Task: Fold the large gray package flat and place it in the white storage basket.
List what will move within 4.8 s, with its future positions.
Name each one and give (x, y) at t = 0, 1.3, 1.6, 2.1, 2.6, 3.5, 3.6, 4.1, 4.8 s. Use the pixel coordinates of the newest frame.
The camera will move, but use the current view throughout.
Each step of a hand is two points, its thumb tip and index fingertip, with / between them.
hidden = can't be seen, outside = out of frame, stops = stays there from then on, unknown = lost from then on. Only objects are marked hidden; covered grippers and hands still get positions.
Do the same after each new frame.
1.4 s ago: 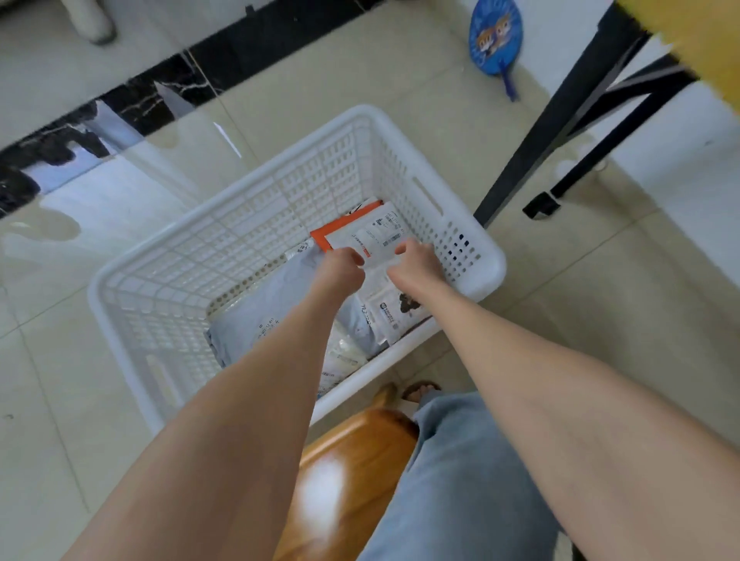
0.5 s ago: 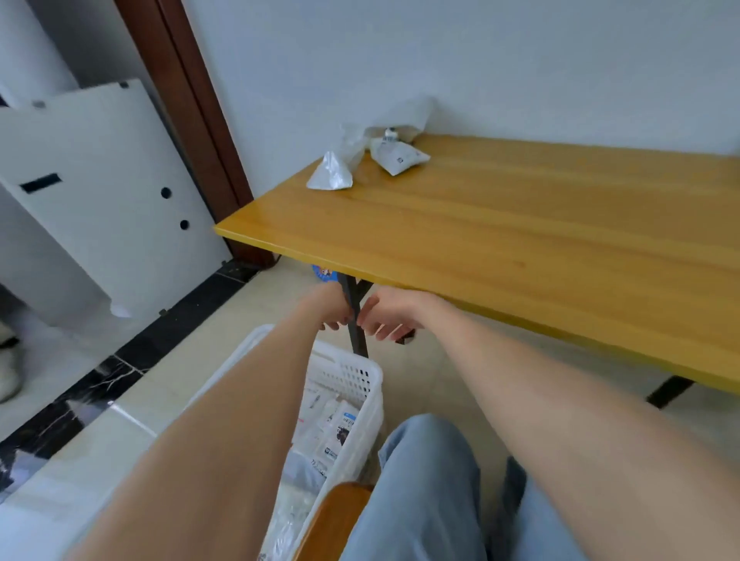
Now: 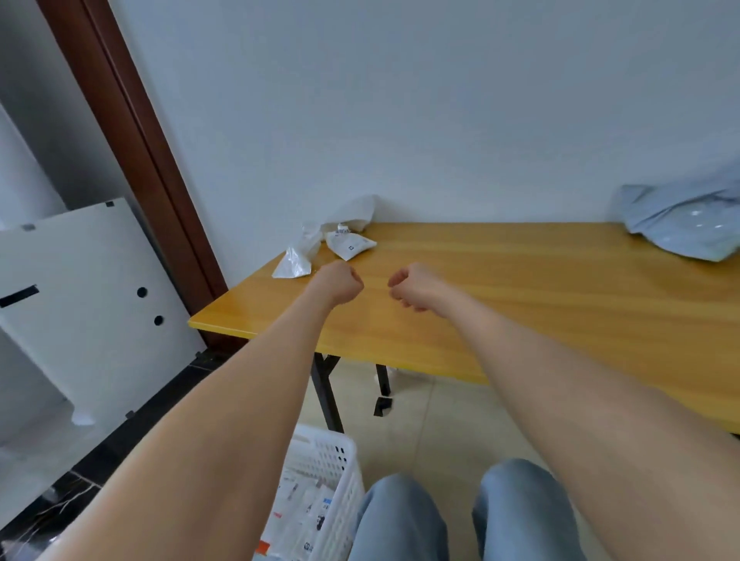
large gray plastic mailer package: (688, 216) (688, 216) (700, 211) (698, 214) (622, 222) (563, 242) (558, 245) (537, 272) (544, 272)
left hand: (353, 285)/(357, 290) (626, 253)/(619, 247) (617, 248)/(599, 248) (608, 256)/(598, 254) (591, 231)/(558, 225) (481, 235)/(479, 214) (476, 240)/(473, 216) (478, 231)/(457, 231) (480, 219)/(470, 228)
right hand: (392, 293)/(386, 288) (669, 244)/(686, 250) (648, 242)/(666, 242) (630, 238)/(650, 241) (601, 248)/(598, 249) (668, 283)/(669, 277) (667, 279)/(671, 284) (609, 231)/(638, 223) (617, 238)/(628, 245)

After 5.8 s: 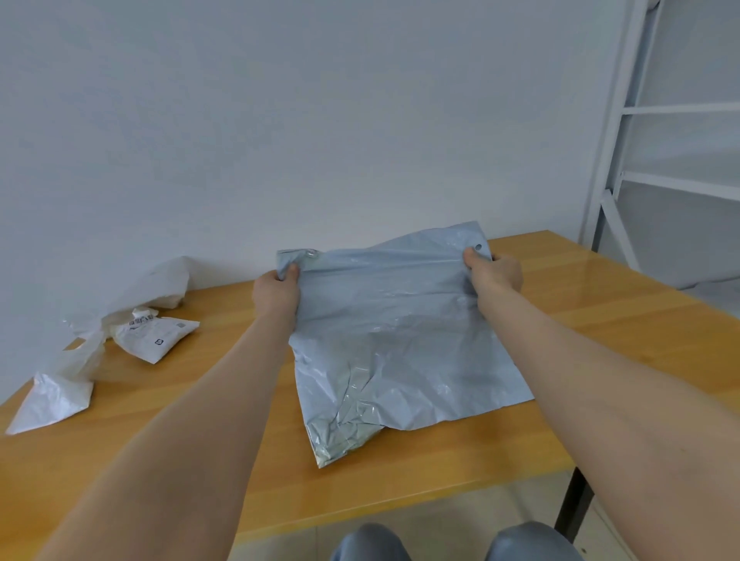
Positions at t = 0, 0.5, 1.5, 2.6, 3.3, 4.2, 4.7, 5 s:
large gray plastic mailer package: (397, 335) (393, 319) (389, 351) (392, 340) (399, 334) (399, 340) stops
left hand: (293, 263)/(293, 285) (311, 297)/(306, 309) (360, 318)/(336, 320) (335, 320)/(319, 306) (391, 319)/(394, 294) (390, 346)/(388, 322) (391, 348)/(387, 323) (391, 354)/(384, 329)
right hand: (469, 249)/(471, 264) (455, 248)/(462, 269) (457, 286)/(473, 271) (453, 314)/(469, 305) (408, 316)/(413, 293) (400, 344)/(413, 320) (398, 342)/(410, 320) (398, 348)/(408, 325)

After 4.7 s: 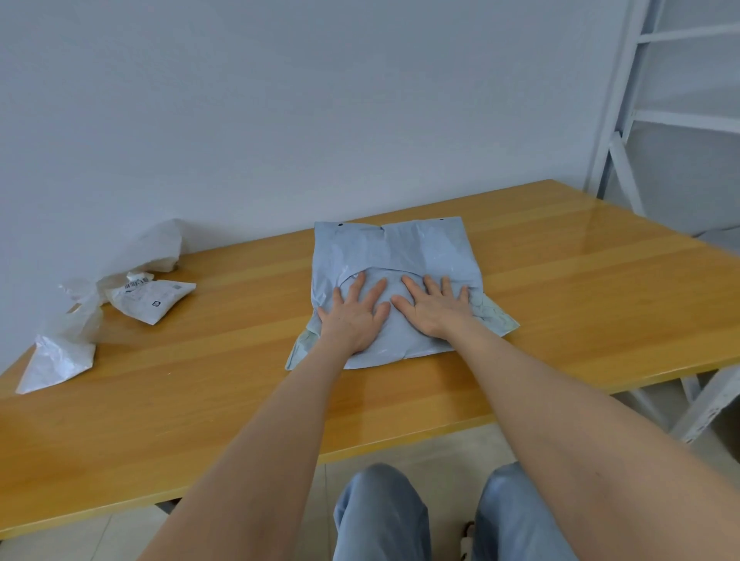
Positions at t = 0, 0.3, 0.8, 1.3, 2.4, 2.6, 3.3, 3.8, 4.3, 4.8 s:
large gray plastic mailer package: (393, 291) (391, 297) (390, 299) (386, 308) (378, 309) stops
left hand: (386, 300)/(382, 277) (387, 306)/(380, 283) (355, 282)/(338, 282) (329, 227)/(306, 214) (358, 261)/(354, 248) (359, 263)/(354, 250) (360, 265)/(355, 253) (343, 262)/(340, 255) (367, 278)/(354, 260) (378, 308)/(362, 286)
right hand: (393, 295)/(407, 273) (393, 300)/(404, 278) (400, 274)/(411, 275) (408, 233)/(413, 225) (361, 263)/(374, 247) (359, 265)/(373, 248) (361, 265)/(373, 250) (368, 261)/(377, 247) (378, 274)/(391, 257) (378, 307)/(393, 285)

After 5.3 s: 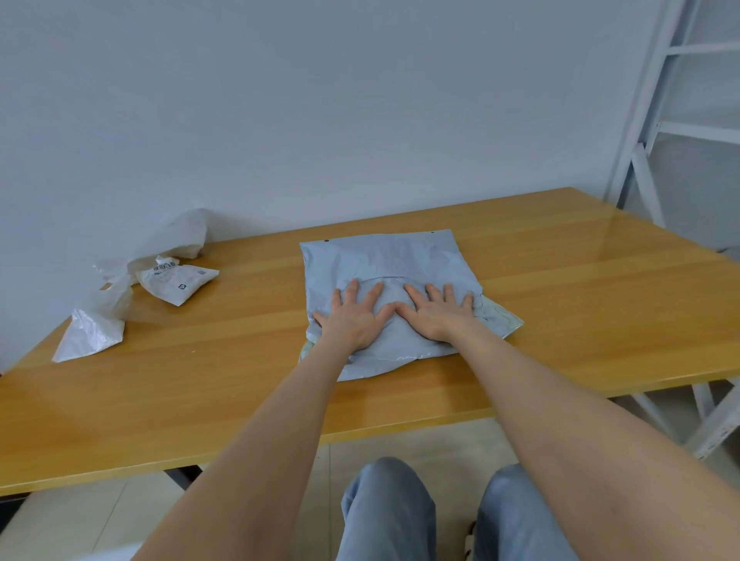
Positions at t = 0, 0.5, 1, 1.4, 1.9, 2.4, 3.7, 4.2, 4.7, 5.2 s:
large gray plastic mailer package: (393, 301) (394, 300) (385, 303) (378, 286) (325, 284) (319, 203) outside outside outside outside
left hand: (394, 301)/(379, 280) (394, 302)/(378, 279) (342, 293)/(311, 300) (346, 266)/(329, 268) (287, 290)/(282, 280) (242, 247)/(233, 261) outside outside outside outside
right hand: (394, 301)/(409, 281) (393, 301)/(408, 281) (386, 297)/(407, 279) (364, 285)/(391, 261) (348, 341)/(341, 267) (349, 224)/(354, 225) outside outside outside outside

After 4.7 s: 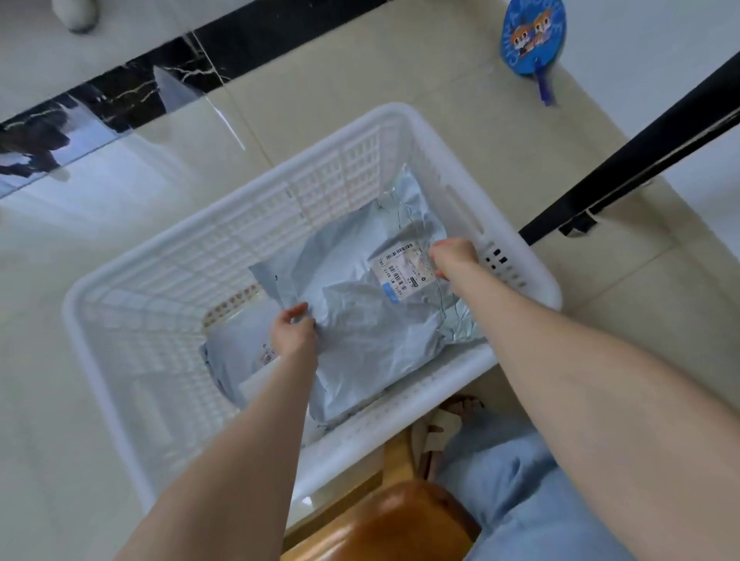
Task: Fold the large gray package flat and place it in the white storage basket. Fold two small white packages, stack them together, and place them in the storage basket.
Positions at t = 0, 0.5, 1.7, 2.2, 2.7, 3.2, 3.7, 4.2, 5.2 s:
large gray plastic mailer package: (364, 301) (354, 289) (456, 432) (456, 432) hidden hidden hidden hidden hidden
left hand: (310, 326)/(306, 306) (336, 309)/(313, 293) (495, 178)/(498, 193) unknown
right hand: (436, 254)/(431, 257) (407, 252)/(422, 237) (599, 255)/(554, 237) unknown

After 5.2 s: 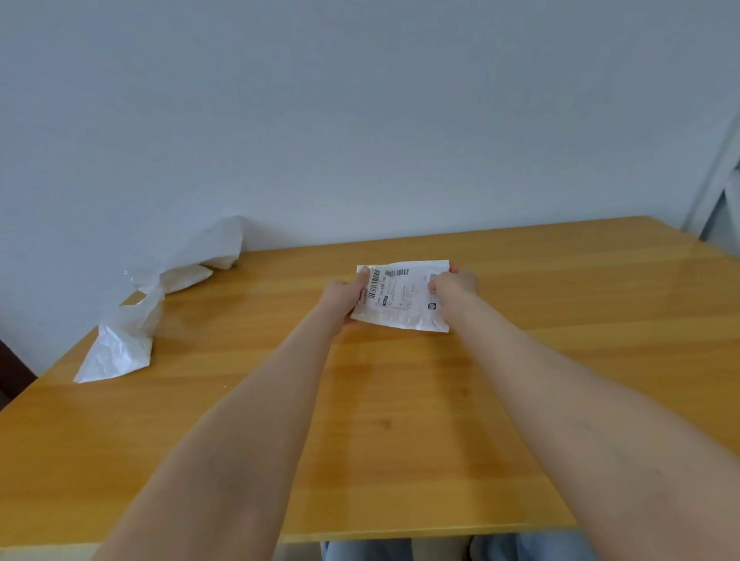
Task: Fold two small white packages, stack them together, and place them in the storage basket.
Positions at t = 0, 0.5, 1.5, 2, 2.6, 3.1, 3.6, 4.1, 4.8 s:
small white package with barcode label: (401, 296) (398, 296) (395, 307) (394, 310) (390, 313) (396, 313) (399, 316) (389, 313) (420, 306)
left hand: (369, 270)/(369, 293) (362, 268)/(362, 276) (386, 295)/(385, 287) (385, 301)/(383, 287) (377, 300)/(383, 293) (375, 288)/(380, 279) (388, 306)/(388, 289) (362, 297)/(365, 283) (140, 327)/(110, 295)
right hand: (437, 287)/(432, 266) (422, 271)/(431, 279) (398, 295)/(398, 285) (397, 299)/(399, 286) (395, 296)/(401, 283) (409, 294)/(409, 287) (405, 301)/(410, 284) (393, 298)/(391, 276) (235, 321)/(244, 301)

